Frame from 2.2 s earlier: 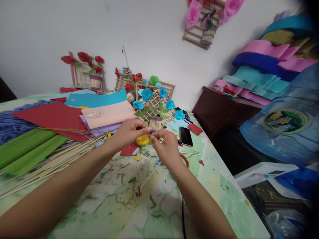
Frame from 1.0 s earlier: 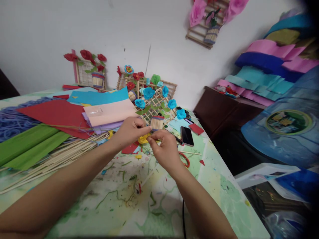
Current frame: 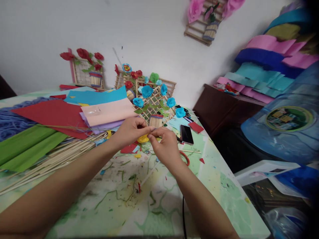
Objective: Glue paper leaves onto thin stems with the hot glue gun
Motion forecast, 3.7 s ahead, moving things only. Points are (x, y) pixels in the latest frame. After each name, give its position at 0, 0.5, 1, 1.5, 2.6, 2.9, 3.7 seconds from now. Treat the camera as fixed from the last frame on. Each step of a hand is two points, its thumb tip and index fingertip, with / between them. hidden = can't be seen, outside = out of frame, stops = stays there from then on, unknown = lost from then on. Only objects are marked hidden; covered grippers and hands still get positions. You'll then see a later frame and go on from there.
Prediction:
thin green paper-wrapped stem: (131, 92) (131, 95) (145, 94) (136, 87) (120, 84) (131, 78) (123, 75)

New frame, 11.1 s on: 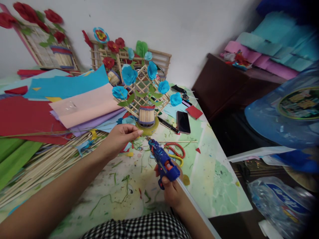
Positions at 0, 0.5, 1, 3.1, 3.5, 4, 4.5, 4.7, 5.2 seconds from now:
thin green paper-wrapped stem: (104, 137) (104, 137) (104, 139) (105, 138) (104, 138) (102, 133) (92, 135) hidden hidden
blue hot glue gun: hidden (166, 161) (166, 161) (165, 160) (166, 161) (166, 158) (179, 145) (183, 140) (180, 139)
left hand: (145, 131)/(139, 137) (145, 132)/(139, 138) (145, 133)/(140, 138) (144, 133)/(139, 138) (145, 133)/(140, 139) (143, 131)/(139, 136) (142, 136)/(138, 142) (152, 160)/(146, 167) (156, 164)/(148, 174)

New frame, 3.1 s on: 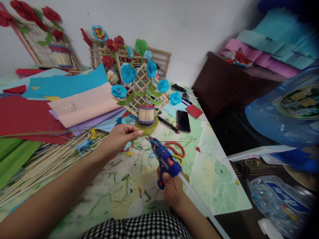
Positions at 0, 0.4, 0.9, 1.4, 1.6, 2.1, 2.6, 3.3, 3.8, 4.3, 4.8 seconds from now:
thin green paper-wrapped stem: (104, 137) (103, 137) (100, 133) (90, 134) hidden hidden hidden (157, 82) (167, 83) hidden hidden
blue hot glue gun: (165, 159) (166, 160) (166, 157) (178, 144) (183, 139) (180, 138) (179, 139) (159, 145) (160, 144) (175, 140) (175, 141)
left hand: (144, 132)/(139, 137) (144, 132)/(139, 138) (143, 130)/(138, 135) (141, 135)/(137, 141) (151, 159)/(146, 166) (155, 163)/(148, 173) (154, 160)/(146, 167) (146, 159)/(143, 163) (147, 158)/(145, 163) (151, 162)/(146, 168) (156, 160)/(147, 167)
right hand: (165, 172)/(159, 178) (166, 176)/(155, 170) (166, 171)/(158, 160) unknown

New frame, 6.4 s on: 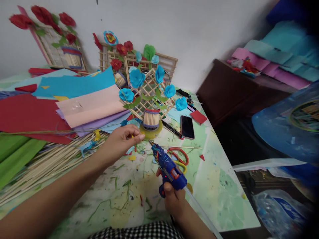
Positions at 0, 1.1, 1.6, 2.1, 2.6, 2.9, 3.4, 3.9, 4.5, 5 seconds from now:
thin green paper-wrapped stem: (105, 136) (104, 132) (104, 131) (102, 132) (95, 133) (94, 136) (100, 133) (99, 134) (98, 132) (115, 99)
blue hot glue gun: (168, 168) (167, 168) (168, 168) (173, 161) (172, 152) (168, 156) stops
left hand: (145, 135)/(139, 143) (145, 135)/(139, 143) (144, 136)/(140, 143) (143, 134)/(138, 142) (142, 136)/(137, 144) (141, 136)/(137, 144) (140, 133)/(135, 141) (141, 133)/(135, 142) (141, 133)/(136, 142) (140, 136)/(132, 143)
right hand: (168, 184)/(158, 178) (165, 187)/(161, 185) (166, 183)/(161, 184) (168, 169)/(166, 172) (171, 156)/(176, 154) (163, 142)/(158, 142) (153, 138)/(151, 142) (154, 138)/(151, 143) (152, 138)/(152, 144) (148, 145)/(149, 150)

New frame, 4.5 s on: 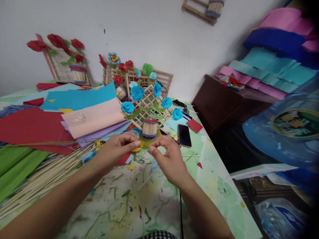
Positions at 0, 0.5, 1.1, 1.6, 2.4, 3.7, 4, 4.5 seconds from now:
thin green paper-wrapped stem: (104, 141) (119, 112) (118, 115) (108, 125) (101, 129) (109, 125) stops
left hand: (141, 142)/(136, 150) (140, 144)/(132, 151) (140, 147)/(130, 153) (141, 148)/(131, 158) (143, 142)/(128, 157) (137, 132)/(130, 151) (140, 136)/(132, 155) (141, 137)/(136, 156)
right hand: (151, 146)/(151, 151) (148, 153)/(148, 157) (145, 157)/(145, 162) (144, 157)/(143, 163) (144, 156)/(144, 162) (140, 162)/(137, 164) (139, 153)/(136, 154) (139, 155)/(138, 156)

